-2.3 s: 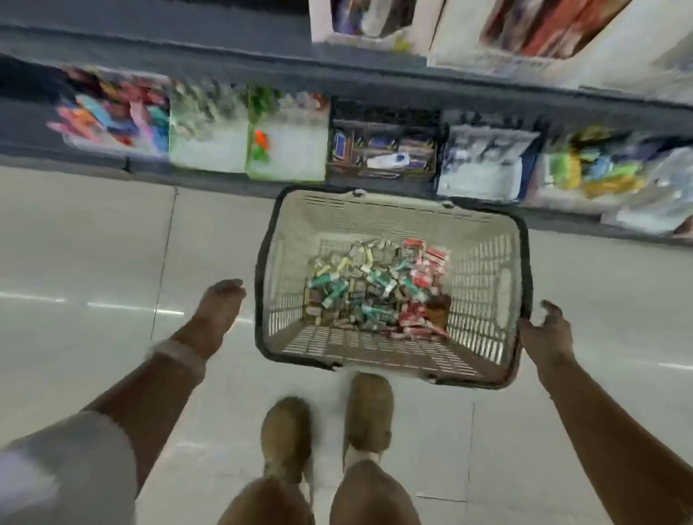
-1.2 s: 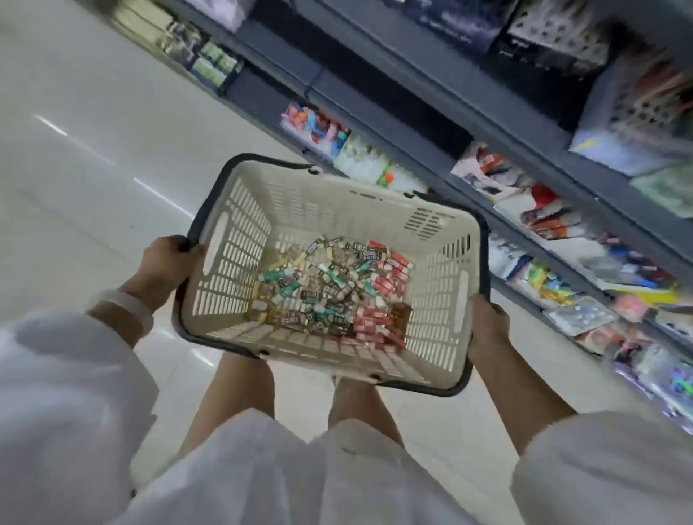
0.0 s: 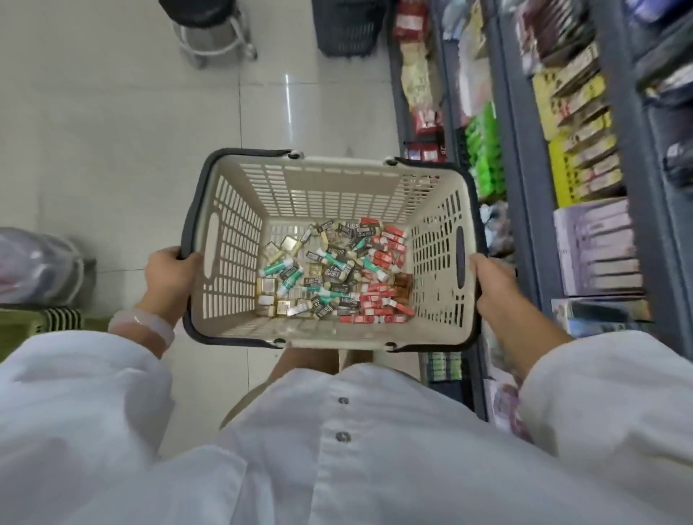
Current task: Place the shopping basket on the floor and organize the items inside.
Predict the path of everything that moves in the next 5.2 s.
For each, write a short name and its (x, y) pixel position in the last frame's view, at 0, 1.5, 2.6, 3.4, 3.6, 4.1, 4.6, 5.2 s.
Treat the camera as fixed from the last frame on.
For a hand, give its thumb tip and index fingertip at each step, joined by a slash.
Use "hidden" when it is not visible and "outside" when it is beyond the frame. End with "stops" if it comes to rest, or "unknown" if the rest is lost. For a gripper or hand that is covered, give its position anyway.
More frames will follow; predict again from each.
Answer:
beige shopping basket: (332, 252) outside outside outside stops
left hand: (195, 255)/(199, 259) outside outside outside outside outside outside outside
right hand: (468, 261)/(464, 259) outside outside outside outside outside outside outside

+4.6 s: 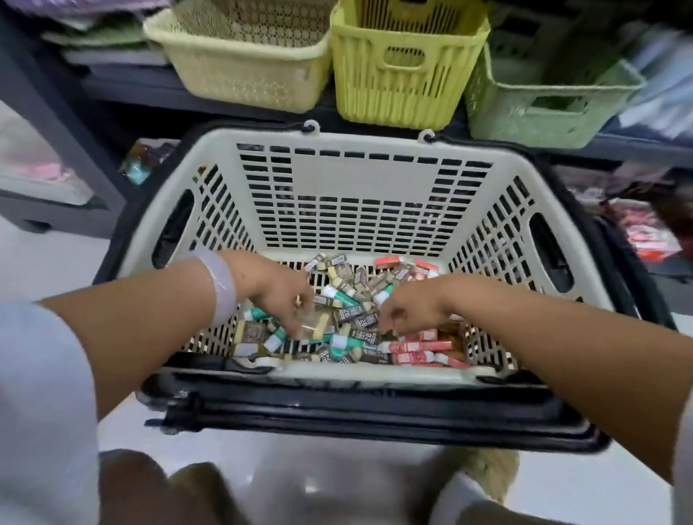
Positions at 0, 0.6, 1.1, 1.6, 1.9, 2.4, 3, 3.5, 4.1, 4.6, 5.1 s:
brown 2B eraser: hidden hidden hidden hidden hidden hidden hidden hidden hidden (331, 282) (325, 269)
left hand: (303, 336)/(309, 313) (271, 314)/(281, 290) (298, 298)/(308, 285) (301, 259)/(306, 264) (298, 252)/(291, 257) (304, 258)/(299, 266) (271, 263)/(264, 270) (280, 263)/(281, 266) (278, 268)/(284, 274) (320, 287)/(323, 278) (331, 271)/(321, 265)
right hand: (393, 329)/(379, 329) (396, 292)/(379, 262) (389, 294)/(378, 292) (378, 264)/(369, 268) (324, 248)/(327, 248) (319, 260)/(316, 257) (273, 248)/(277, 252) (285, 247)/(293, 245) (304, 236)/(294, 240) (354, 270)/(336, 249) (342, 206)/(348, 223)

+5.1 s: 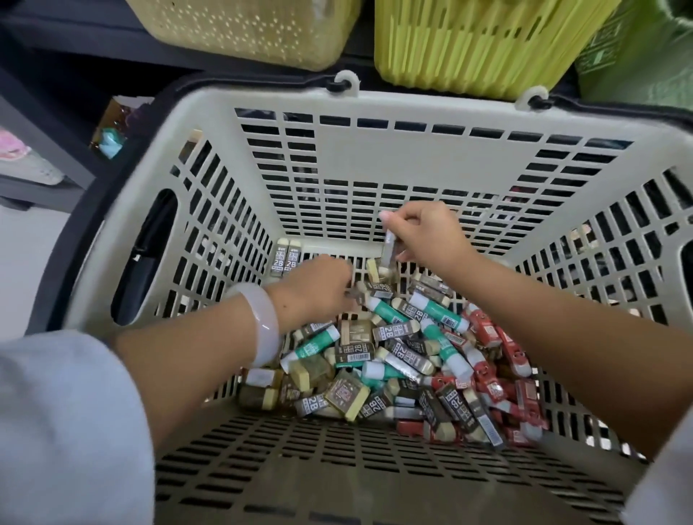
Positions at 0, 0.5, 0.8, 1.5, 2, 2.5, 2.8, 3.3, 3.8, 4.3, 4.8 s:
brown 2B eraser: (353, 293) (287, 260) (295, 269) (303, 254) stops
brown 2B eraser: (388, 248) (309, 256) (310, 258) (316, 254) stops
brown 2B eraser: hidden hidden hidden hidden hidden (340, 264) (326, 257) stops
brown 2B eraser: hidden (316, 325) (316, 325) (316, 325) (320, 324) (323, 323) (329, 302) (339, 265) (338, 257) stops
brown 2B eraser: (353, 353) (353, 353) (353, 353) (353, 353) (353, 353) (353, 353) (353, 353) (353, 353) (358, 346) (354, 296) (353, 265)
left hand: (360, 299)/(347, 287) (282, 272)/(274, 272) (287, 272)/(276, 273) (306, 282)/(315, 268) (328, 328)/(331, 321) (309, 323)/(320, 309) (318, 306)/(326, 289) (333, 266)/(335, 267) (348, 350)/(349, 338) (351, 292)/(346, 280) (334, 281)/(335, 287)
right hand: (379, 212)/(386, 235) (308, 249)/(318, 258) (311, 248)/(301, 254) (331, 252)/(324, 244) (356, 295)/(359, 273) (344, 240)/(346, 238) (340, 248)/(341, 237) (335, 255)/(335, 252) (357, 252)/(345, 260) (345, 281)/(336, 273) (351, 258)/(358, 265)

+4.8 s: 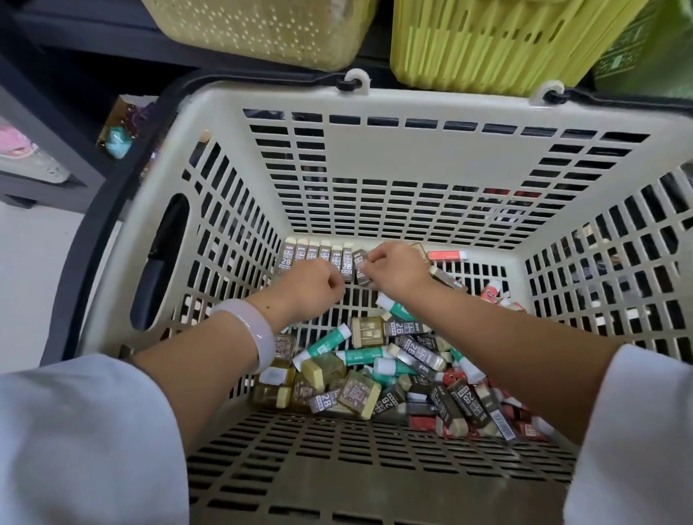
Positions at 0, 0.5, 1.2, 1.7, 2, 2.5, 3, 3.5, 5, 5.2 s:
brown 2B eraser: hidden hidden (427, 267) (372, 261) stops
brown 2B eraser: hidden (406, 328) (386, 316) (369, 306) (369, 280) (384, 262) (387, 267) stops
brown 2B eraser: hidden hidden hidden hidden hidden hidden hidden hidden (418, 275) (401, 265)
left hand: (343, 283)/(343, 289) (350, 295)/(355, 291) (397, 358)/(401, 354) (370, 289)/(365, 290) (368, 266)/(352, 261) (359, 286)/(363, 292) (360, 331)/(363, 314) (374, 314)/(385, 309) (375, 277)/(376, 279) (368, 277)/(366, 273)
right hand: (360, 259)/(366, 267) (376, 259)/(373, 262) (415, 255)/(436, 259) (375, 262)/(374, 266) (365, 268)/(358, 262) (394, 250)/(394, 251) (415, 262)/(418, 236) (399, 343)/(405, 323) (425, 264)/(424, 266) (407, 261)/(405, 247)

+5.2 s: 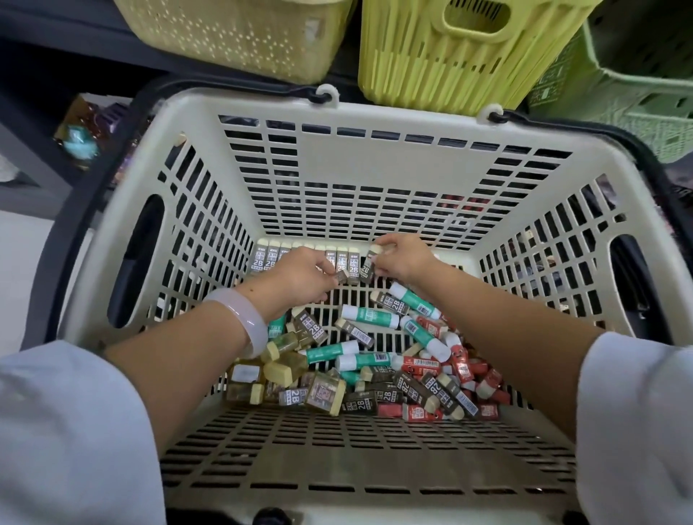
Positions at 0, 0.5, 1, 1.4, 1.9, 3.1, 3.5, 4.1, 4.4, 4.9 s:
brown 2B eraser: (339, 278) (339, 273) (340, 263) (379, 264) (389, 272) stops
brown 2B eraser: (389, 302) (389, 302) (389, 302) (389, 302) (383, 303) (388, 268) (414, 275) (399, 268) stops
brown 2B eraser: (310, 326) (310, 326) (310, 326) (310, 326) (321, 300) (334, 289) (335, 288) (334, 289) (345, 286) (342, 288)
left hand: (338, 278)/(336, 274) (333, 261)/(332, 269) (337, 266)/(336, 264) (323, 286)/(324, 286) (323, 301)/(321, 294) (341, 282)/(338, 266) (341, 279)/(342, 267) (342, 279)/(343, 269) (350, 277)/(353, 264) (347, 279)/(349, 268)
right hand: (374, 263)/(373, 250) (363, 267)/(371, 254) (359, 246)/(363, 250) (378, 257)/(386, 256) (381, 284)/(377, 284) (404, 270)/(405, 266) (411, 281)/(402, 269) (412, 267)/(405, 268) (432, 258)/(417, 255) (430, 257)/(418, 251)

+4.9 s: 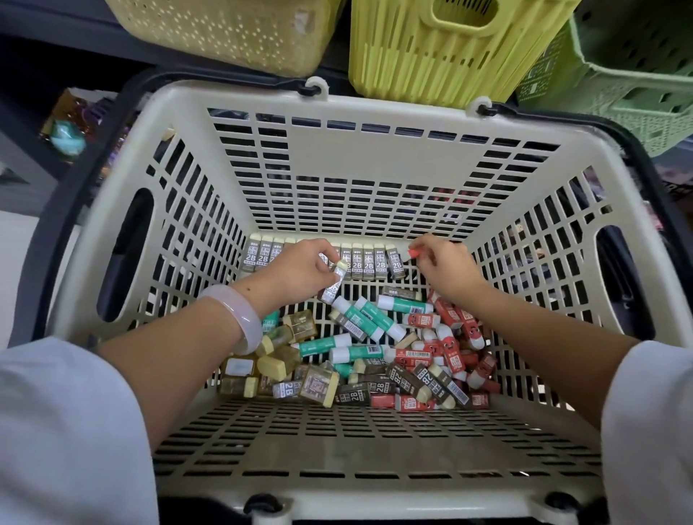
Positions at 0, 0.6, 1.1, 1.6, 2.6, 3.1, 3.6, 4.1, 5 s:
brown 2B eraser: (335, 281) (346, 278) (405, 260) (408, 262) (415, 266) stops
red eraser: (415, 252) (402, 264) stops
brown 2B eraser: hidden hidden hidden hidden (362, 274) (345, 281) (351, 278) (335, 259) (357, 270)
red eraser: hidden hidden hidden hidden (443, 285) (443, 308) (396, 256) (439, 269) (428, 268)
left hand: (339, 273)/(342, 262) (348, 271)/(345, 262) (342, 257)/(347, 246) (337, 264)/(348, 263) (355, 292)/(353, 277) (378, 268)/(367, 276) (386, 243)/(395, 259) (358, 270)/(356, 274) (367, 266)/(363, 261)
right hand: (422, 251)/(411, 245) (419, 262)/(415, 280) (406, 251)/(412, 250) (413, 270)/(409, 272) (424, 351)/(424, 287) (438, 332)/(428, 317) (382, 265)/(364, 261) (437, 251)/(439, 255) (434, 257)/(434, 261)

